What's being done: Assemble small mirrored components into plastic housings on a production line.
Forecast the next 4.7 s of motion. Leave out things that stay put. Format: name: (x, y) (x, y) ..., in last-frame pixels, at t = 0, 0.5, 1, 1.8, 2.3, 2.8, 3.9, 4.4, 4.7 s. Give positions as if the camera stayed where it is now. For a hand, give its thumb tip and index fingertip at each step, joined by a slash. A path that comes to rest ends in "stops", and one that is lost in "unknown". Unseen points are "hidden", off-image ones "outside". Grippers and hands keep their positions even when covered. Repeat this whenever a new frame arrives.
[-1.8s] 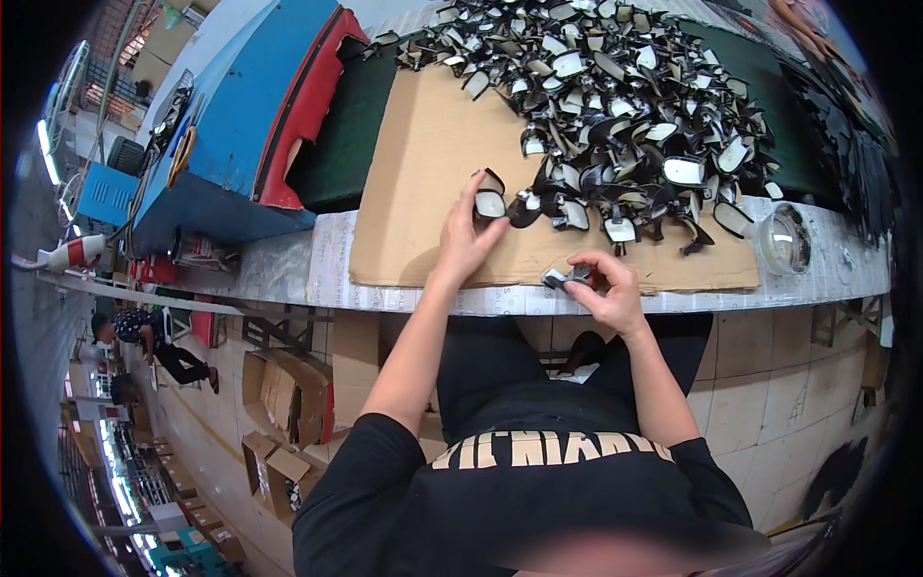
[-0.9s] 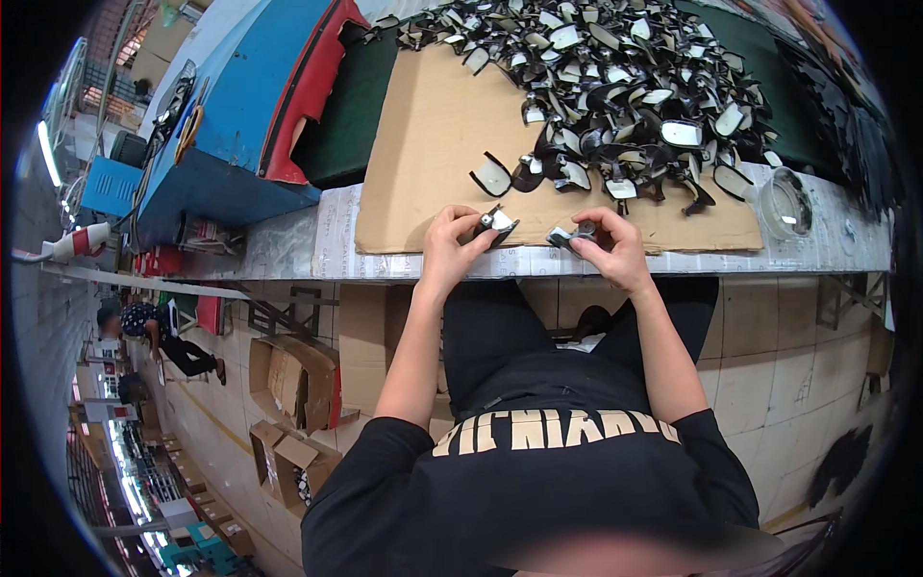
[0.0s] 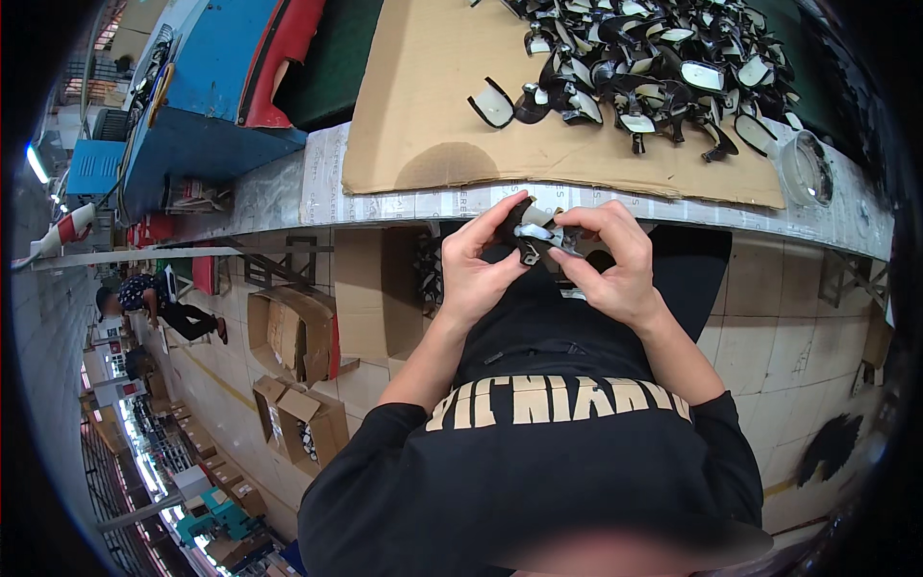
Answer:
small grey metal tool with pale pad: (551, 235) (556, 243) (582, 212) (603, 177) (603, 178) (600, 181) (565, 228) (566, 234) (601, 195)
black heel-shaped plastic piece with white inside: (529, 225) (536, 236) (533, 237) (414, 260) hidden hidden hidden hidden hidden
black heel-shaped plastic piece with white inside: (492, 104) (492, 104) (492, 104) (492, 104) (465, 87) (439, 116) (538, 216) stops
left hand: (533, 250)/(521, 191) (537, 260)/(530, 201) (530, 267)/(529, 205) (415, 279)/(411, 232) (516, 130)/(509, 95) (447, 122)/(430, 100) (519, 245)/(521, 199) (519, 243)/(521, 201) (506, 237)/(511, 199)
right hand: (562, 252)/(568, 223) (568, 256)/(571, 223) (588, 231)/(599, 200) (607, 179)/(612, 157) (609, 182)/(612, 160) (608, 185)/(611, 162) (581, 244)/(588, 207) (583, 247)/(592, 213) (605, 215)/(617, 187)

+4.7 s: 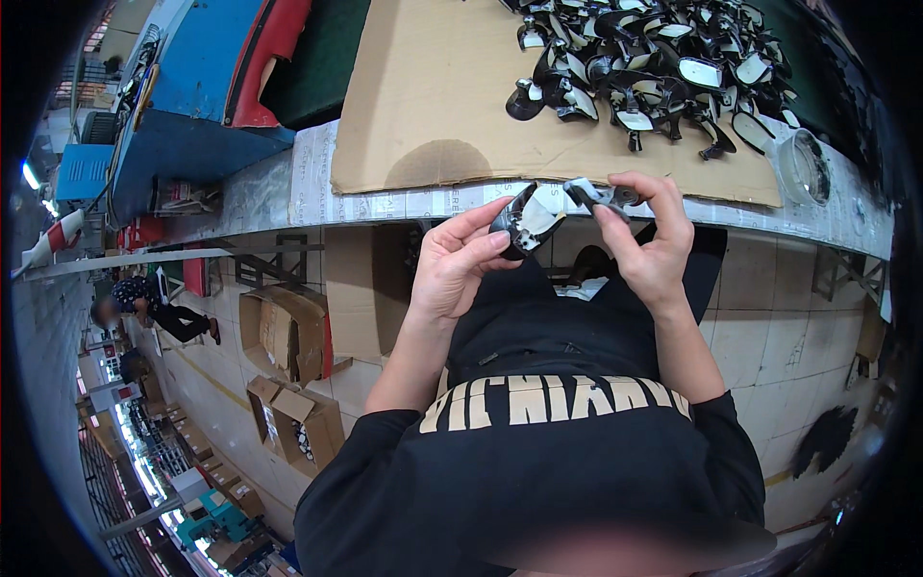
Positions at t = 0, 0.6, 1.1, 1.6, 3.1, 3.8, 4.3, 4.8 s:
small grey metal tool with pale pad: (598, 195) (594, 199) (601, 191) (554, 209) (596, 171) (549, 234) (554, 226) (558, 240)
black heel-shaped plastic piece with white inside: (529, 219) (538, 228) (527, 221) (504, 211) hidden hidden hidden hidden
black heel-shaped plastic piece with white inside: (525, 100) (525, 100) (525, 100) (525, 100) (507, 120) (524, 223) (520, 240) (522, 232)
left hand: (500, 239)/(505, 199) (518, 251)/(519, 210) (495, 233)/(504, 199) (473, 230)/(480, 199) (515, 148)/(513, 127) (531, 246)/(518, 188) (530, 267)/(524, 208) (529, 263)/(521, 202)
right hand: (602, 216)/(615, 187) (598, 217)/(609, 188) (601, 204)/(612, 179) (558, 222)/(566, 192) (598, 176)/(602, 155) (565, 254)/(569, 217) (567, 243)/(573, 209) (568, 254)/(575, 223)

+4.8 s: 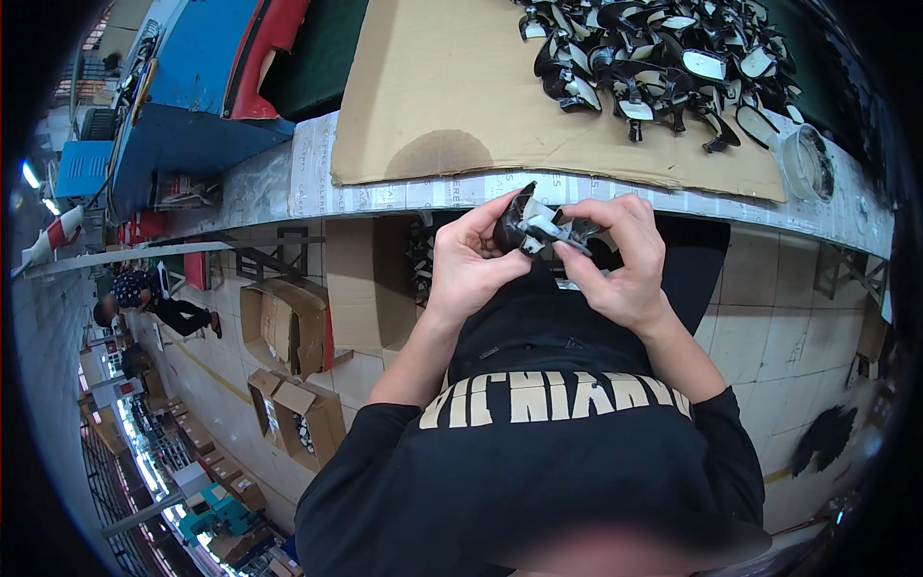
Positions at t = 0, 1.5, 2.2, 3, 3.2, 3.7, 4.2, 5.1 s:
small grey metal tool with pale pad: (561, 231) (608, 165) (602, 168) (564, 233) (562, 219) (583, 210) (600, 181) (602, 162)
black heel-shaped plastic piece with white inside: (580, 94) (566, 108) (522, 153) (522, 199) (533, 215) (526, 214) (513, 209) hidden
left hand: (531, 255)/(523, 192) (562, 123)/(552, 105) (519, 173)/(511, 151) (530, 226)/(515, 171) (533, 242)/(524, 187) (526, 247)/(522, 191) (519, 240)/(506, 185) (568, 96)/(562, 69)
right hand: (570, 245)/(578, 214) (617, 167)/(616, 145) (608, 174)/(611, 151) (576, 246)/(585, 211) (572, 237)/(580, 203) (583, 224)/(596, 194) (602, 196)/(615, 167) (609, 164)/(611, 144)

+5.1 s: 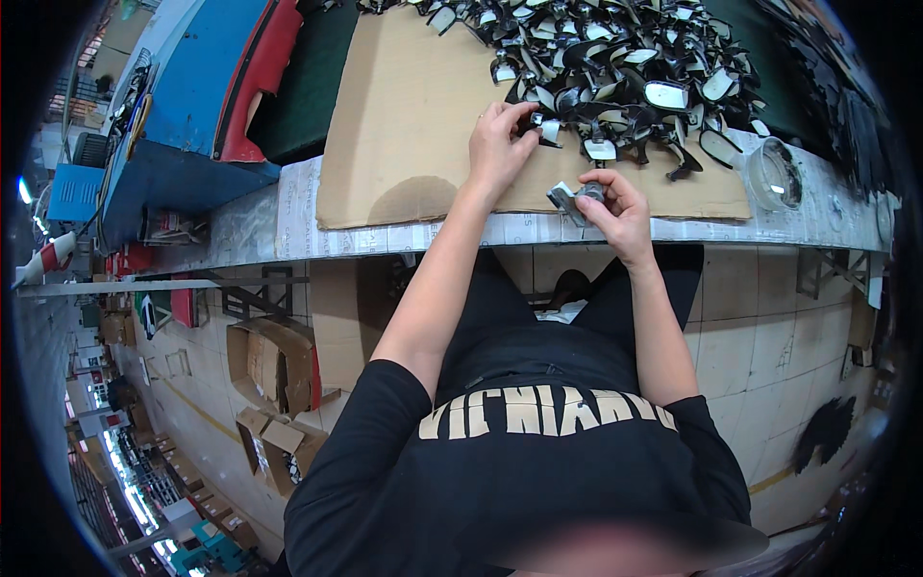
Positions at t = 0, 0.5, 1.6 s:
small grey metal tool with pale pad: (573, 199) (585, 200) (553, 250)
black heel-shaped plastic piece with white inside: (541, 128) (515, 163) (520, 254)
left hand: (539, 136)/(533, 111) (527, 188)/(515, 166) (523, 279)/(527, 223)
right hand: (579, 201)/(580, 181) (590, 203)/(593, 180) (564, 262)/(572, 232)

